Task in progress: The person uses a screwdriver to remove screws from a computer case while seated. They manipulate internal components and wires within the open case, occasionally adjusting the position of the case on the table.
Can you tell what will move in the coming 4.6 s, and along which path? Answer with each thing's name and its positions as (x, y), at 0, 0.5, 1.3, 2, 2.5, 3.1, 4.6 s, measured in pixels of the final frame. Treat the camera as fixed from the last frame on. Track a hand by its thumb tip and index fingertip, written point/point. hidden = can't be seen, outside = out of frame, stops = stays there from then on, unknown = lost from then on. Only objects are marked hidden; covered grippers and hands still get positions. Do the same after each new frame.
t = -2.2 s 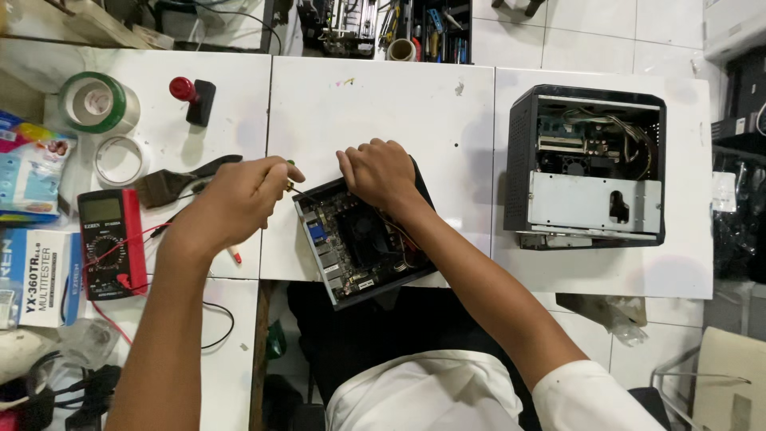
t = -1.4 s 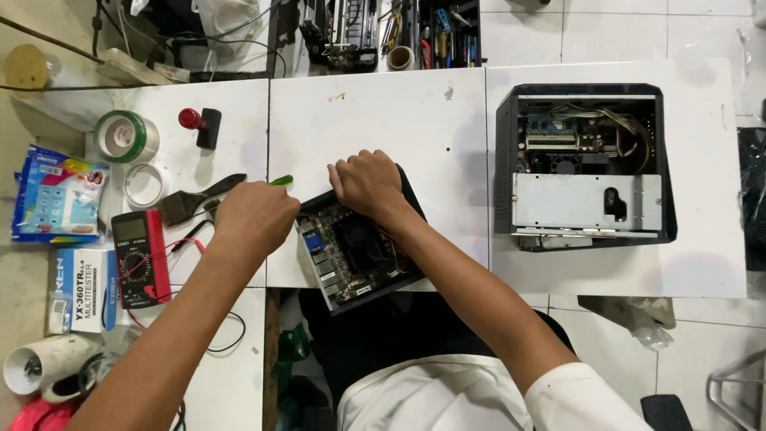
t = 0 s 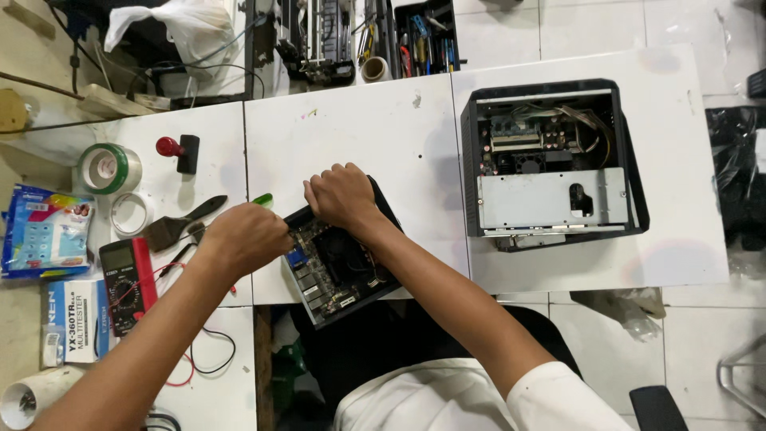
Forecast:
left hand: (259, 231)/(255, 250) (252, 220)/(240, 219) (247, 234)/(251, 241) (250, 230)/(236, 237) (245, 231)/(242, 238) (269, 225)/(260, 239) (244, 246)/(249, 245)

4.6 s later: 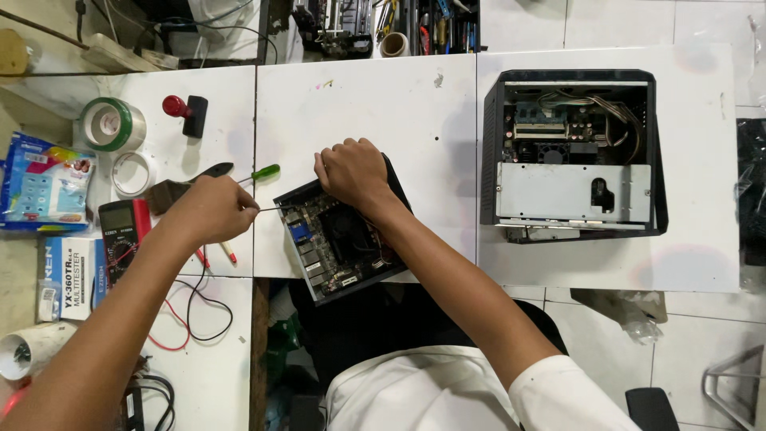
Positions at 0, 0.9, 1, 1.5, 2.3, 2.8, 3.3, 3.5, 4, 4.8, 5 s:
yellow-handled screwdriver: (261, 210) (265, 201) (263, 207) (275, 207) (276, 205) (277, 203) (276, 203) (275, 202) (244, 231) (283, 314) (286, 313)
left hand: (250, 215)/(256, 215) (268, 182)/(252, 190) (253, 208)/(247, 223) (248, 216)/(245, 224) (258, 211)/(253, 226) (250, 204)/(249, 210) (275, 215)/(280, 224) (262, 207)/(256, 207) (238, 240)/(234, 243) (274, 323)/(275, 318) (278, 323)/(280, 319)
right hand: (320, 159)/(331, 165) (322, 160)/(334, 167) (322, 160)/(333, 168) (322, 159)/(333, 168) (323, 159)/(334, 167) (321, 159)/(332, 166) (321, 159)/(333, 166) (323, 158)/(333, 167) (332, 170)/(320, 163) (337, 272)/(331, 267) (338, 274)/(333, 267)

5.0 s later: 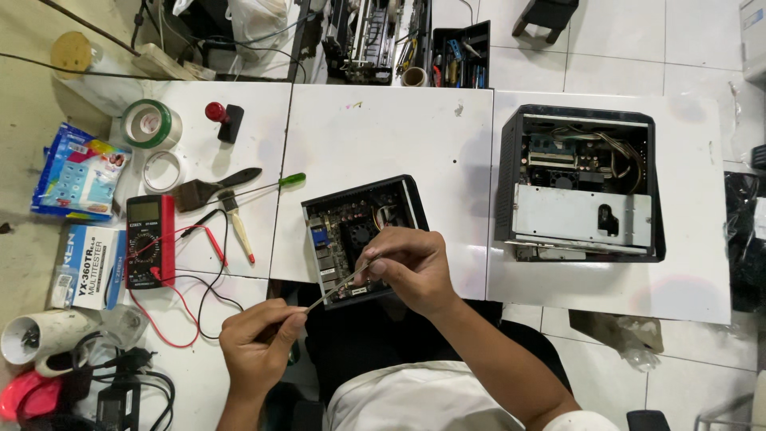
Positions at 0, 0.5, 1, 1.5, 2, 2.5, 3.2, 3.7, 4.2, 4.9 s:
small black open computer case: (365, 241) (365, 241) (365, 241) (365, 241) (377, 239) (377, 240) (359, 215) (357, 213) (358, 215) (357, 206)
yellow-handled screwdriver: (310, 306) (327, 315) (296, 297) (366, 274) (416, 204) (430, 173) (379, 253) (375, 262) (395, 263) (427, 232)
left hand: (302, 315)/(303, 312) (315, 322)/(328, 330) (295, 301)/(298, 280) (348, 297)/(331, 254) (322, 211)/(318, 194) (320, 207)/(318, 200) (300, 204)/(302, 194) (299, 201)/(302, 191) (298, 202)/(303, 206) (279, 204)/(310, 204)
right hand: (372, 265)/(368, 257) (366, 279)/(366, 273) (375, 201)/(373, 183) (358, 290)/(358, 275) (407, 209)/(413, 204) (435, 175)/(433, 171) (384, 272)/(383, 257) (379, 271)/(378, 269) (397, 272)/(396, 270) (432, 235)/(429, 233)

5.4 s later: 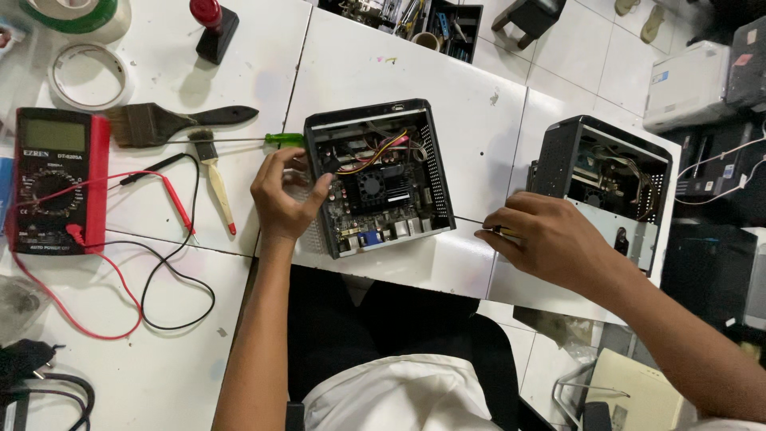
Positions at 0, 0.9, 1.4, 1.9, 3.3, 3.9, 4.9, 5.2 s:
small black open computer case: (378, 178) (377, 204) (374, 205) (374, 204) (376, 202) stops
yellow-handled screwdriver: (485, 224) (492, 193) (446, 237) (434, 245) (397, 145) (385, 140) hidden hidden
left hand: (331, 173)/(306, 153) (322, 180)/(312, 161) (321, 173)/(312, 164) (318, 170)/(312, 163) (314, 168)/(312, 164) (312, 167)/(311, 163) (318, 171)/(312, 161) (321, 173)/(311, 146)
right hand: (483, 236)/(485, 230) (492, 199)/(498, 194) (433, 251)/(441, 246) (425, 258)/(419, 264) (370, 130)/(392, 143) (354, 122)/(376, 136) (368, 95)/(364, 125) (367, 91)/(357, 110)

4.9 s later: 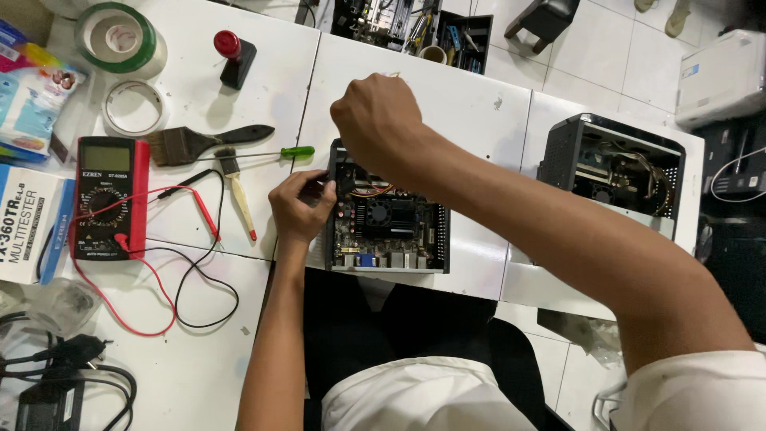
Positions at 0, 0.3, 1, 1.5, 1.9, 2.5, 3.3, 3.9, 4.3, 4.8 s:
small black open computer case: (388, 208) (390, 208) (385, 207) (389, 208) (387, 210) (382, 219) stops
yellow-handled screwdriver: hidden hidden hidden (394, 137) (399, 137) (415, 144) (439, 153) (431, 146) stops
left hand: (332, 183)/(327, 174) (335, 184)/(325, 161) (337, 168)/(343, 164) (352, 161)/(356, 158) (357, 158)/(366, 154) (387, 158)/(398, 146) (385, 148)/(398, 146) (426, 157)/(434, 151) (430, 151)/(435, 142) (428, 152)/(431, 141)
right hand: (373, 111)/(370, 139) (373, 107)/(363, 125) (377, 136)/(387, 141) (399, 134)/(417, 130) (413, 137)/(429, 134) (433, 139)/(446, 142) (444, 134)/(468, 148) (447, 129)/(462, 137) (438, 134)/(458, 147) (435, 134)/(460, 143)

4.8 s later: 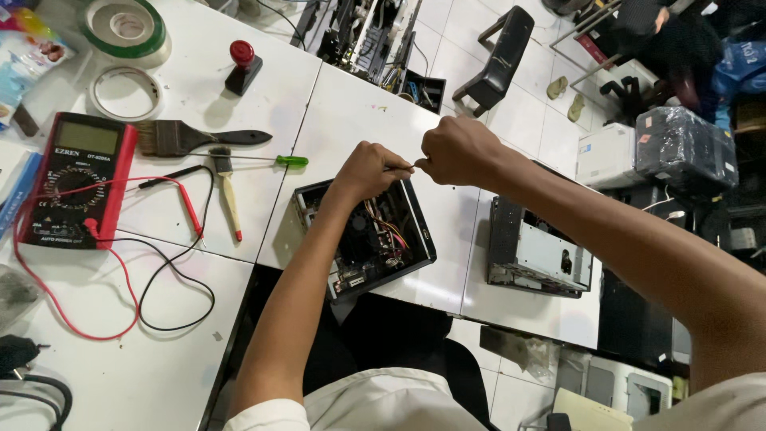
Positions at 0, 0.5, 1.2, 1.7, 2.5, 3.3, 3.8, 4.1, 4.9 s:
small black open computer case: (366, 233) (367, 234) (367, 236) (366, 235) (365, 243) (363, 238) (357, 231) (350, 247) (352, 250)
yellow-handled screwdriver: (416, 165) (415, 166) (415, 168) (417, 166) (418, 168) (408, 167) (456, 179) (400, 199) (400, 199)
green-handled screwdriver: (255, 158) (255, 158) (255, 158) (255, 158) (255, 158) (255, 158) (255, 158) (255, 158) (295, 143)
left hand: (412, 175)/(414, 166) (410, 174)/(411, 167) (408, 180)/(409, 172) (408, 176)/(411, 170) (408, 182)/(413, 176) (404, 188)/(408, 177) (382, 173)/(385, 164) (347, 184)/(358, 170) (350, 188)/(364, 174)
right hand: (422, 159)/(443, 168) (424, 162)/(442, 158) (427, 164)/(443, 164) (422, 157)/(441, 173) (427, 168)/(433, 167) (428, 165)/(436, 170) (447, 185)/(448, 183) (418, 189)/(424, 178) (341, 136)/(331, 122)

